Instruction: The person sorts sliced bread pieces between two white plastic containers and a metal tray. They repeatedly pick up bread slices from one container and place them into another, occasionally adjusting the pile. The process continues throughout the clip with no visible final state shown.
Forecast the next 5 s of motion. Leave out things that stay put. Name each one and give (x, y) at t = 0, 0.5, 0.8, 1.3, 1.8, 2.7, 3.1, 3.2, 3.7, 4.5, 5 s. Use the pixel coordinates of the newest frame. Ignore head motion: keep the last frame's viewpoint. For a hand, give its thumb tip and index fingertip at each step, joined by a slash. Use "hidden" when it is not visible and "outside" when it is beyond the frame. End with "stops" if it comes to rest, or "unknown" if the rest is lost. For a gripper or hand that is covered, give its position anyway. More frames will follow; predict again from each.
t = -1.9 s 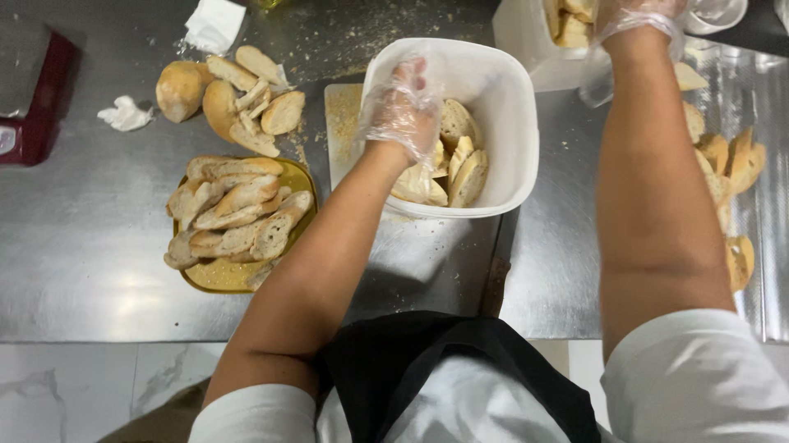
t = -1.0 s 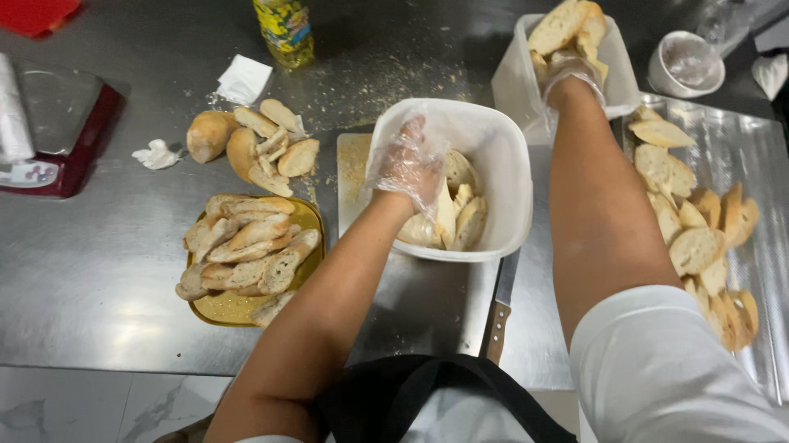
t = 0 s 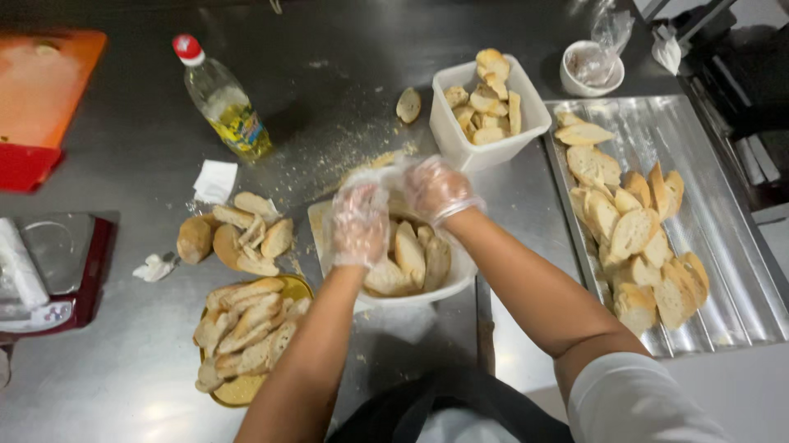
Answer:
small oval bread slice: (408, 105) (389, 84) (383, 77) (405, 164) hidden hidden hidden hidden hidden hidden hidden
small stack of bread slices: hidden hidden hidden hidden (488, 93) (418, 199) (415, 202) (413, 201) (414, 200) hidden hidden
handful of bread slices: hidden hidden hidden hidden hidden hidden (491, 115) (490, 115) (484, 114) (455, 191) (421, 255)
left hand: (382, 207)/(380, 182) (365, 194)/(359, 178) (361, 189)/(355, 177) (392, 181)/(380, 166) (420, 245)/(421, 202) (410, 210)/(402, 181) (403, 213)/(388, 179) (400, 213)/(386, 180) (398, 211)/(390, 182) (410, 196)/(393, 164) (380, 258)/(382, 242)
right hand: (416, 177)/(413, 169) (400, 115)/(394, 104) (397, 118)/(391, 108) (442, 194)/(439, 174) (488, 110)/(492, 80) (428, 207)/(433, 180) (479, 132)/(493, 115) (481, 130)/(487, 118) (492, 121)/(495, 108) (488, 177)/(472, 149) (447, 240)/(438, 223)

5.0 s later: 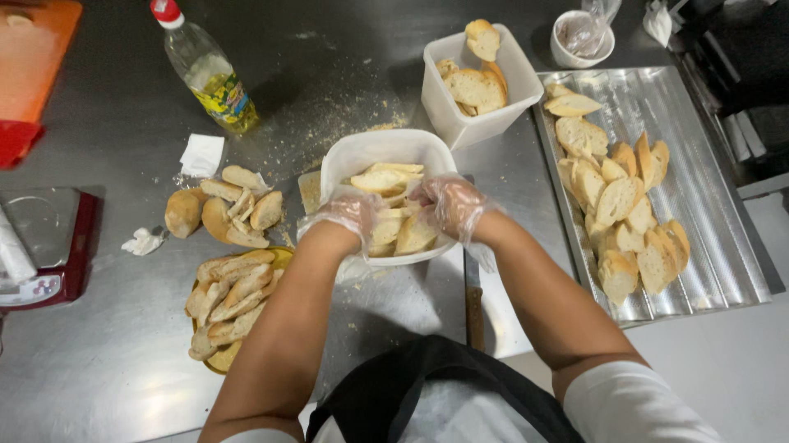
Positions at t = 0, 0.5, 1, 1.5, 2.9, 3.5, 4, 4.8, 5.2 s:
handful of bread slices: (402, 228) (410, 216) (389, 228) (396, 213) hidden hidden hidden hidden hidden
handful of bread slices: hidden hidden (480, 79) (480, 79) (494, 40) (393, 190) (375, 215) (377, 217) (396, 209)
left hand: (361, 231)/(364, 216) (388, 210)/(385, 158) (395, 195)/(375, 168) (373, 188)/(374, 185) (373, 191)/(367, 188) (375, 181)/(364, 149) (345, 199)/(355, 196) (346, 194)/(364, 179) (367, 169)/(369, 169)
right hand: (427, 213)/(419, 196) (445, 184)/(439, 173) (429, 211)/(425, 207) (418, 216)/(413, 200) (503, 56)/(508, 52) (416, 180)/(404, 167) (388, 241)/(397, 190) (402, 219)/(405, 174) (430, 192)/(436, 173)

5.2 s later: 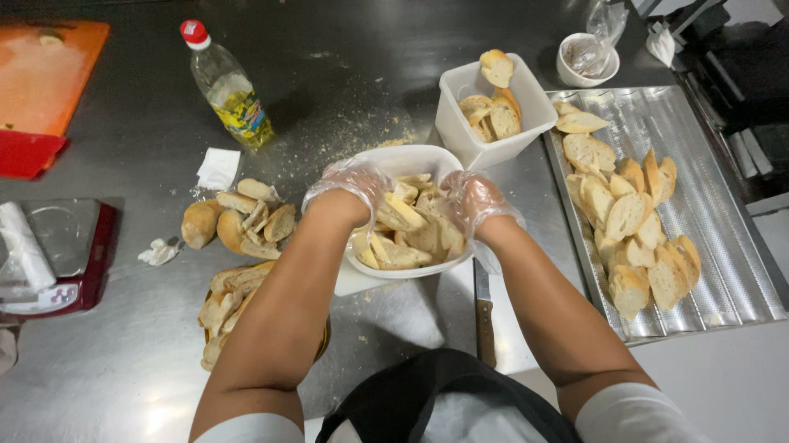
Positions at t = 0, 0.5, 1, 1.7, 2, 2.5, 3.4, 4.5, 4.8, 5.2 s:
oval bread slice: hidden hidden hidden hidden hidden hidden (484, 123) (429, 198) stops
bunch of long bread slices: hidden hidden hidden hidden hidden hidden hidden (508, 113) (512, 97) (507, 92)
left hand: (380, 185)/(382, 184) (380, 180)/(380, 164) (366, 211)/(377, 204) (366, 207)/(371, 196) (386, 218)/(381, 201) (407, 227)/(401, 189) (395, 213)/(389, 184) (410, 222)/(411, 205) (406, 215)/(400, 199) (400, 215)/(396, 202)
right hand: (441, 207)/(445, 189) (440, 201)/(439, 182) (414, 228)/(412, 200) (410, 229)/(428, 203) (401, 232)/(415, 205) (471, 129)/(481, 122) (482, 117)/(475, 111) (453, 186)/(454, 176) (499, 118)/(508, 116) (502, 128)/(510, 121)

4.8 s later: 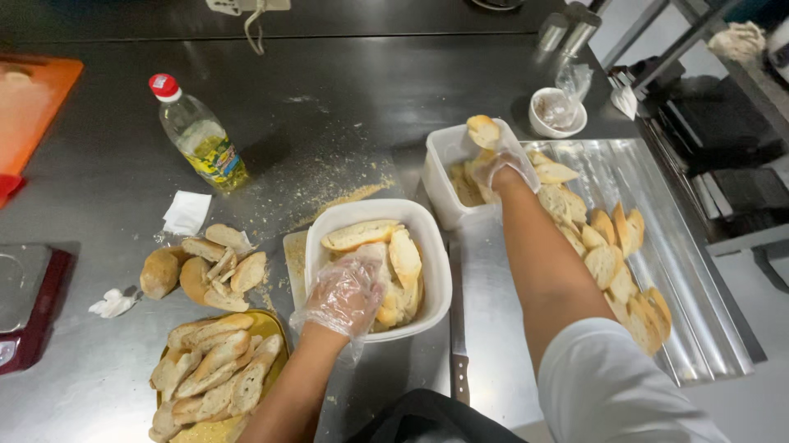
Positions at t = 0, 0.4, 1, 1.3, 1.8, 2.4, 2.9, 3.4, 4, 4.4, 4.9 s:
tall square white plastic container: (476, 170) (476, 170) (476, 170) (476, 170) (476, 170) (476, 170) (492, 179) (515, 171) (515, 176) (542, 205) (487, 205)
bunch of long bread slices: (486, 158) (481, 151) (462, 191) (371, 244) (373, 260) (395, 265) (406, 270) hidden hidden hidden hidden
bunch of wide bread slices: hidden hidden hidden (481, 183) (481, 183) (481, 183) (481, 183) (518, 168) (516, 174) (461, 162) (370, 216)
left hand: (379, 283)/(373, 263) (372, 282)/(369, 266) (366, 226)/(360, 203) (370, 233)/(353, 200) (350, 235)/(338, 234) (378, 254)/(373, 226) (398, 267)/(385, 229) (491, 199)/(482, 180) (498, 188)/(490, 172) (468, 164)/(465, 163) (352, 220)/(363, 219)
right hand: (474, 176)/(483, 173) (478, 183)/(486, 176) (466, 198)/(456, 174) (386, 237)/(393, 203) (395, 236)/(387, 215) (393, 274)/(394, 253) (495, 219)/(488, 209) (474, 247)/(469, 236) (480, 260)/(469, 251) (503, 250)/(488, 237) (482, 229)/(473, 206)

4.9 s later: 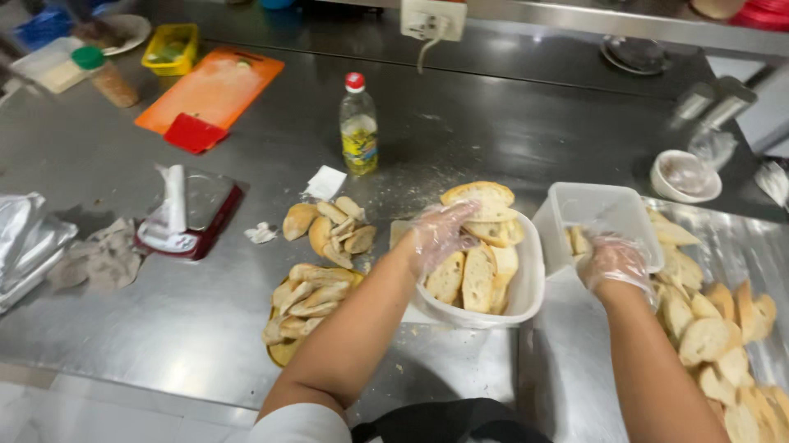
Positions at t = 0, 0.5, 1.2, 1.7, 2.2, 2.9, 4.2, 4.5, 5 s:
bunch of wide bread slices: (483, 212) (490, 242) (510, 264) (497, 286) (494, 255) (506, 268) (499, 278) (479, 274) (513, 288)
golden-crusted bread slice: hidden hidden (572, 266) (543, 280) (564, 271) (573, 271) (405, 223) (338, 247) (330, 222)
left hand: (477, 202)/(484, 205) (488, 240)/(484, 227) (504, 246)/(482, 220) (523, 260)/(512, 234) (519, 276)/(509, 273) (533, 278)/(534, 266) (412, 216)/(424, 212) (328, 223)/(324, 219) (340, 214)/(325, 212)
right hand: (585, 253)/(580, 231) (525, 237)/(500, 235) (555, 279)/(569, 248) (536, 289)/(553, 264) (549, 286)/(555, 259) (555, 280)/(564, 262) (482, 266)/(504, 241) (465, 271)/(484, 240) (564, 226)/(582, 210)

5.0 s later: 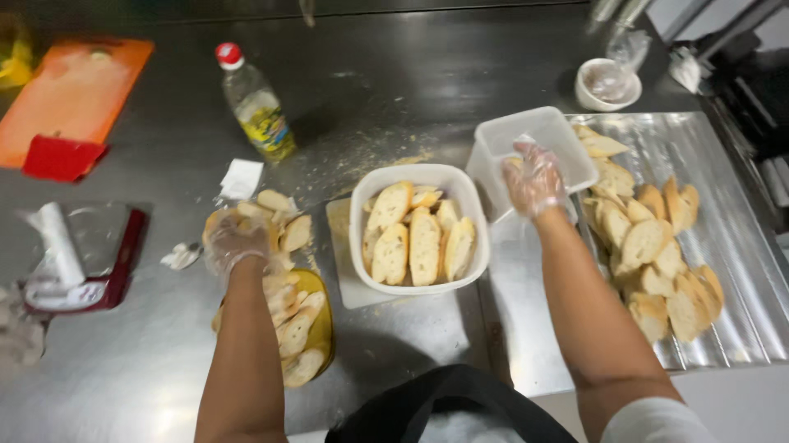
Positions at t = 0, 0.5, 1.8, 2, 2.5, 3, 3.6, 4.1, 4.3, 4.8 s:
golden-crusted bread slice: (250, 228) (284, 251) stops
few pale bread slices: (517, 175) (516, 172) (435, 208) (426, 214) (454, 215) (441, 202) (443, 200) (440, 200) (434, 207) (434, 207)
pale thin bread slice: hidden hidden (528, 181) (528, 181) (528, 181) (528, 181) (511, 167) (504, 158) (506, 158) (511, 156)
left hand: (259, 216)/(243, 217) (427, 211)/(422, 192) (426, 176)/(411, 162) (388, 196)/(368, 174) (431, 212)/(431, 171) (436, 216)/(412, 165) (449, 223)/(441, 187) (446, 228)/(437, 184) (414, 194)/(400, 171) (383, 180)/(377, 172)
right hand: (497, 173)/(511, 151) (507, 188)/(520, 174) (440, 211)/(441, 190) (432, 214)/(433, 196) (463, 196)/(460, 171) (449, 214)/(457, 197) (511, 166)/(511, 165) (506, 181)/(507, 182) (504, 181)/(504, 180) (513, 154)/(524, 146)

